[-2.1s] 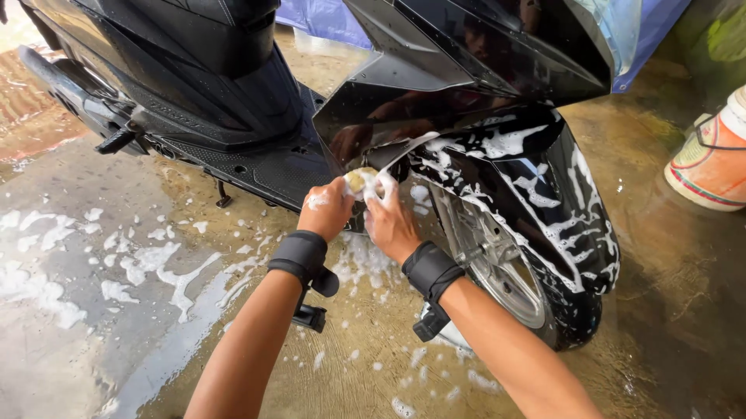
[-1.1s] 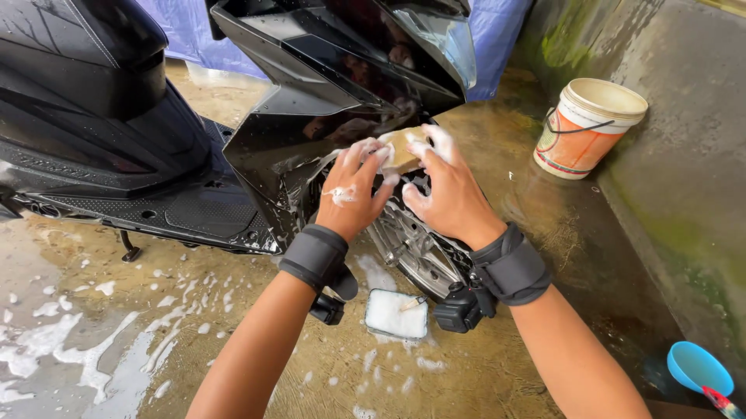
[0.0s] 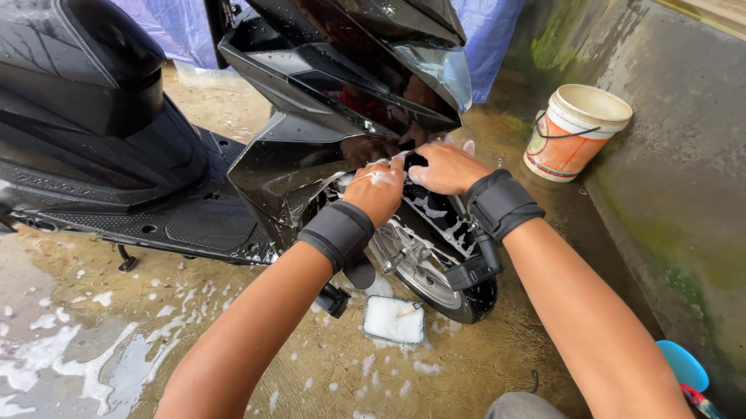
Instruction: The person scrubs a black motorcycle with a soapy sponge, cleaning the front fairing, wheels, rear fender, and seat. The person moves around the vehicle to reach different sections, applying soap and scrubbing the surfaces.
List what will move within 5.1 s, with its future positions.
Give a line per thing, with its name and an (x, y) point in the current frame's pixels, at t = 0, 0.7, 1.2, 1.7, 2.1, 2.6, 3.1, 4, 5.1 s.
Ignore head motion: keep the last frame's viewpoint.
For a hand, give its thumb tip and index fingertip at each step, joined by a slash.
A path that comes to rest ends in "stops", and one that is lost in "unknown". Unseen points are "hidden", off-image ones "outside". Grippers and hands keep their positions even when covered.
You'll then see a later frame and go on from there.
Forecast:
yellow soapy sponge: (408, 157) (404, 167) (435, 169) (409, 243) (382, 303) (388, 322) (366, 337) (162, 392) hidden
rectangular tub of soap suds: (394, 320) (394, 320) (394, 320) (394, 320) (394, 320) (393, 313) (371, 330) (151, 378) hidden
left hand: (392, 182)/(395, 163) (389, 197)/(394, 177) (412, 208)/(419, 184) (399, 271)/(401, 262) (356, 319)/(365, 307) (372, 329)/(364, 325) (347, 347)/(340, 344) outside unknown
right hand: (414, 173)/(422, 156) (432, 193)/(409, 165) (441, 185)/(453, 177) (419, 261)/(412, 242) (389, 309)/(384, 289) (400, 334)/(392, 319) (399, 333)/(407, 315) (223, 343)/(229, 333) unknown

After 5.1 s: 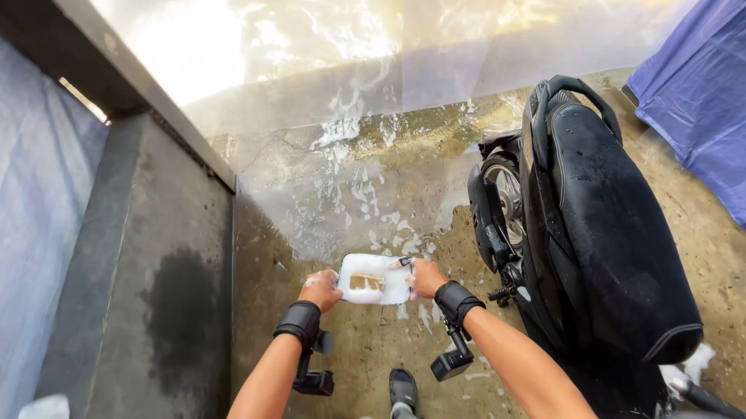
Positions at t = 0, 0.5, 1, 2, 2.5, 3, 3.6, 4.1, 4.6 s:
yellow soapy sponge: (366, 283) (390, 180) (422, 139) (431, 206) (440, 228) (443, 218) (440, 225) (444, 219) (448, 212)
rectangular tub of soap suds: (375, 279) (397, 175) (429, 136) (433, 209) (442, 231) (442, 225) stops
left hand: (339, 293)/(334, 283) (366, 178)/(366, 172) (404, 132)/(405, 129) (431, 194)/(439, 195) (437, 218)/(442, 217) (442, 213)/(449, 217) (433, 219)/(440, 224) (433, 222)/(435, 227) (442, 215)/(452, 219)
right hand: (408, 278)/(411, 275) (423, 188)/(429, 186) (443, 154)/(451, 156) (430, 223)/(435, 231) (442, 244)/(445, 249) (435, 223)/(447, 221) (436, 233)/(442, 228) (440, 230)/(439, 234) (441, 215)/(451, 211)

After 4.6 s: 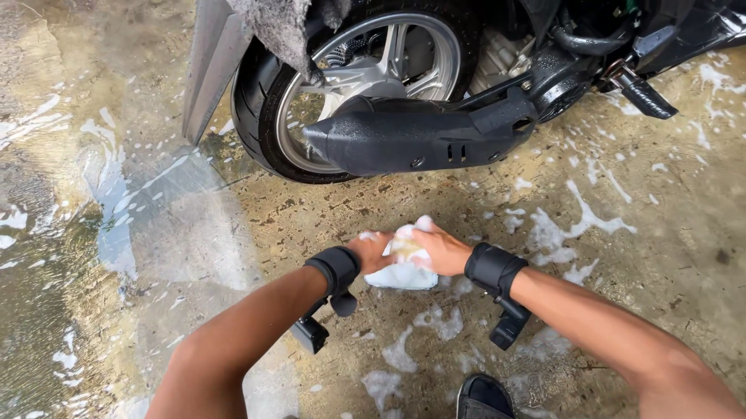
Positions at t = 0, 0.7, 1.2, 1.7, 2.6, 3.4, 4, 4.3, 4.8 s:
yellow soapy sponge: (406, 243) (400, 250) hidden hidden (538, 135) outside outside outside outside
left hand: (396, 262)/(391, 240) (389, 259)/(382, 250) (372, 287)/(376, 269) (367, 297)/(377, 279) (472, 174)/(472, 145) (462, 160)/(450, 126) (467, 162)/(453, 125) (465, 161)/(452, 125) (449, 173)/(444, 136)
right hand: (415, 260)/(400, 235) (413, 260)/(403, 246) (410, 278)/(405, 277) (423, 277)/(404, 273) (539, 160)/(544, 138) (607, 28)/(615, 19) outside (596, 14)/outside outside

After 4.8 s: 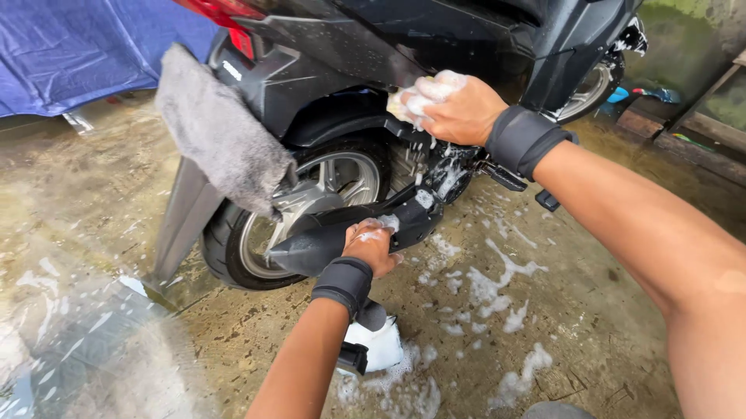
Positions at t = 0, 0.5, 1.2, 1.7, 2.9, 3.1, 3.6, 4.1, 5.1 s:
yellow soapy sponge: (410, 104) (309, 101) (268, 100) (340, 97) (384, 82) (425, 108) (364, 102) (423, 108) (392, 333)
left hand: (399, 260)/(389, 232) (330, 209)/(316, 176) (271, 172)/(233, 103) (264, 171)/(232, 105) (301, 147)/(279, 69) (293, 155)/(269, 69) (288, 162)/(269, 69) (291, 157)/(272, 69) (378, 341)/(375, 325)
right hand: (425, 121)/(416, 105) (323, 102)/(306, 96) (295, 112)/(277, 95) (369, 112)/(363, 104) (408, 85)/(403, 67) (445, 114)/(444, 99) (374, 111)/(383, 104) (439, 114)/(443, 105) (394, 343)/(387, 324)

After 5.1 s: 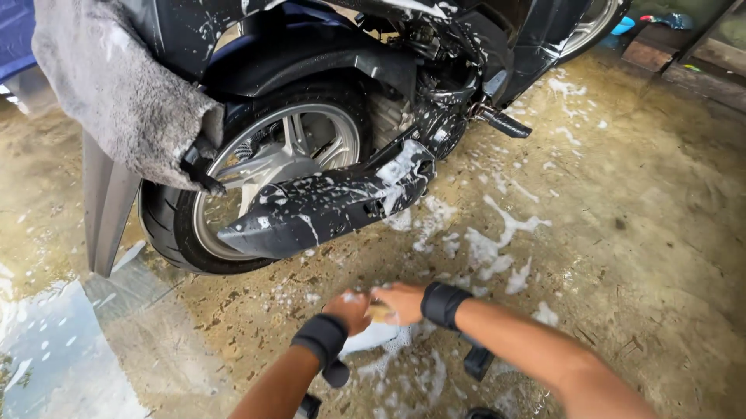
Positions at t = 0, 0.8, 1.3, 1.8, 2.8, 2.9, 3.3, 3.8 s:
yellow soapy sponge: (380, 310) (373, 326) (389, 114) outside outside outside outside (193, 44)
left hand: (366, 318)/(363, 302) (357, 345)/(349, 326) (353, 248)/(347, 222) (122, 5)/outside (109, 77)/(114, 75) (114, 86)/(112, 90) (89, 70)/(94, 76) (101, 78)/(106, 82)
right hand: (383, 321)/(375, 301) (397, 332)/(374, 326) (406, 136)/(386, 97) outside outside outside outside (232, 62)/(212, 28)

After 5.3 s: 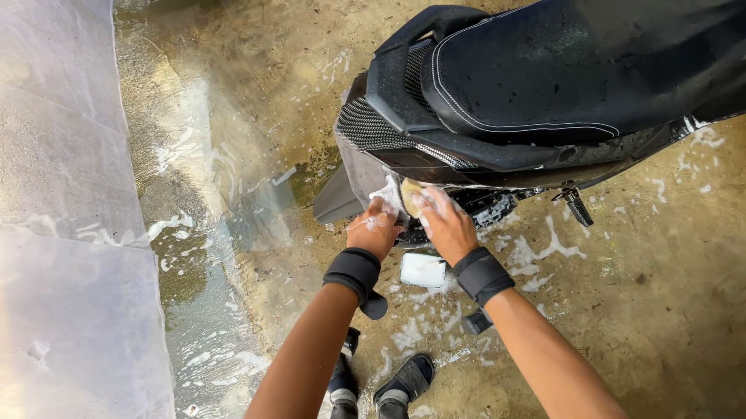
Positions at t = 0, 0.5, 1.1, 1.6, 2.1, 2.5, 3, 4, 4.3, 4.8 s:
yellow soapy sponge: (414, 197) (401, 188) hidden hidden hidden hidden (381, 141) (382, 123) (389, 135) (420, 189)
left hand: (398, 231)/(395, 221) (396, 215)/(382, 185) (382, 168)/(384, 162) (388, 173)/(394, 164) (374, 153)/(381, 151) (356, 142)/(369, 131) (374, 134)/(381, 127) (366, 130)/(377, 113) (379, 127)/(385, 124) (367, 171)/(397, 138)
right hand: (431, 220)/(424, 201) (420, 202)/(413, 184) (373, 195)/(384, 163) (368, 195)/(382, 178) (368, 186)/(376, 185) (358, 177)/(359, 183) (377, 167)/(380, 143) (376, 137)/(385, 133) (387, 150)/(392, 150) (407, 207)/(417, 202)

